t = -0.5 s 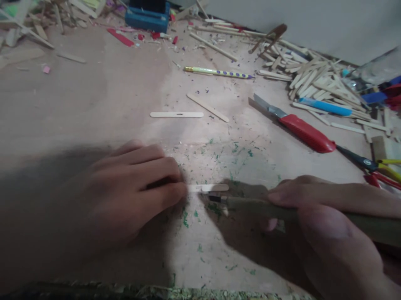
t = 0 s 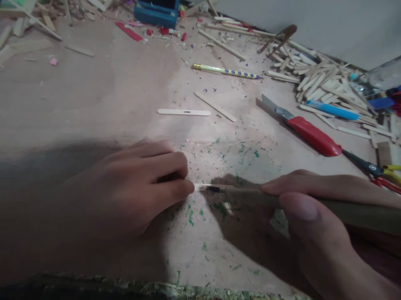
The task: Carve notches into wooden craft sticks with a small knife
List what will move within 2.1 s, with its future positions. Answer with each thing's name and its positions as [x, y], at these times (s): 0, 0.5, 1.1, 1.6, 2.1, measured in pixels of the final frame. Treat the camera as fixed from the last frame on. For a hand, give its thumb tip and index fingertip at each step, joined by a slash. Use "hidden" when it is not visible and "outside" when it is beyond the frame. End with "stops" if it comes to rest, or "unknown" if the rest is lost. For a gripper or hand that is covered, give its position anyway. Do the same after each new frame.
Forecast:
wooden-handled carving knife: hidden [268, 175] [274, 171] [290, 178] [296, 181]
flat wooden craft stick: [206, 187] [205, 188] [208, 187] [206, 169] [203, 173]
left hand: [184, 184]/[182, 197] [167, 172]/[182, 196] [182, 179]/[177, 199] [186, 172]/[180, 174] [178, 157]/[172, 175]

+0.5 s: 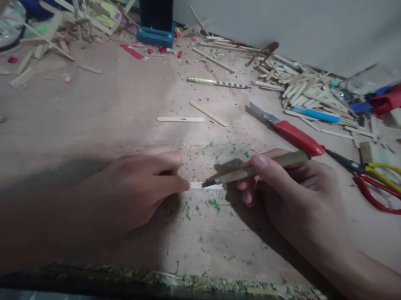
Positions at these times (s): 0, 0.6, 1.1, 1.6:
wooden-handled carving knife: [252, 171] [256, 166] [268, 172] [272, 173]
flat wooden craft stick: [200, 186] [203, 184] [201, 169] [198, 172]
left hand: [166, 172]/[180, 194] [179, 177]/[176, 197] [182, 171]/[178, 175] [176, 158]/[170, 175]
right hand: [247, 151]/[242, 178] [256, 146]/[252, 171] [263, 151]/[258, 174] [261, 156]/[257, 172]

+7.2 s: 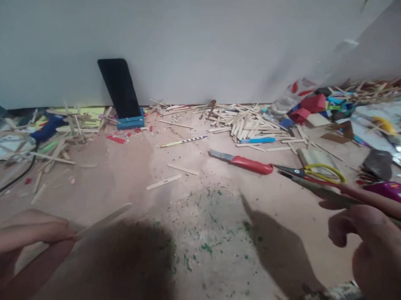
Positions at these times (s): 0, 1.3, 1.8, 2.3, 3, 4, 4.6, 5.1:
wooden-handled carving knife: hidden hidden hidden [228, 206] [220, 206] [225, 201] [221, 204] [214, 204]

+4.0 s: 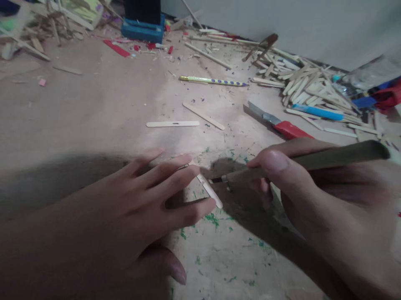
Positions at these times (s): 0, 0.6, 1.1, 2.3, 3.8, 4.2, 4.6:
wooden-handled carving knife: [285, 166] [279, 168] [271, 164] [265, 157] [257, 160] [266, 163] [268, 162]
left hand: [185, 260]/[211, 204] [191, 264]/[210, 207] [185, 248]/[206, 206] [185, 250]/[209, 205] [185, 254]/[207, 207] [188, 262]/[210, 204] [172, 176]/[188, 180]
right hand: [248, 145]/[245, 175] [240, 153]/[236, 176] [216, 156]/[232, 181] [226, 144]/[242, 170] [226, 145]/[237, 169] [238, 143]/[250, 174] [248, 132]/[258, 164]

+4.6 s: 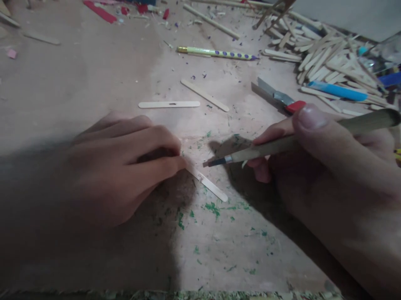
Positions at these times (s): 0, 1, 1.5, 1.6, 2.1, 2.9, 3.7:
wooden-handled carving knife: [285, 143] [274, 145] [272, 146] [271, 146] [264, 142] [269, 143] [268, 146]
flat wooden craft stick: [201, 178] [197, 164] [198, 165] [198, 165] [199, 168] stops
left hand: [169, 163]/[187, 167] [169, 168]/[183, 169] [165, 163]/[177, 171] [171, 165]/[176, 175] [171, 164]/[180, 172] [174, 165]/[175, 177] [172, 168]/[171, 179]
right hand: [261, 106]/[270, 147] [247, 113]/[249, 146] [246, 117]/[250, 148] [247, 117]/[248, 148] [239, 136]/[242, 146] [237, 144]/[240, 145] [235, 140]/[236, 149]

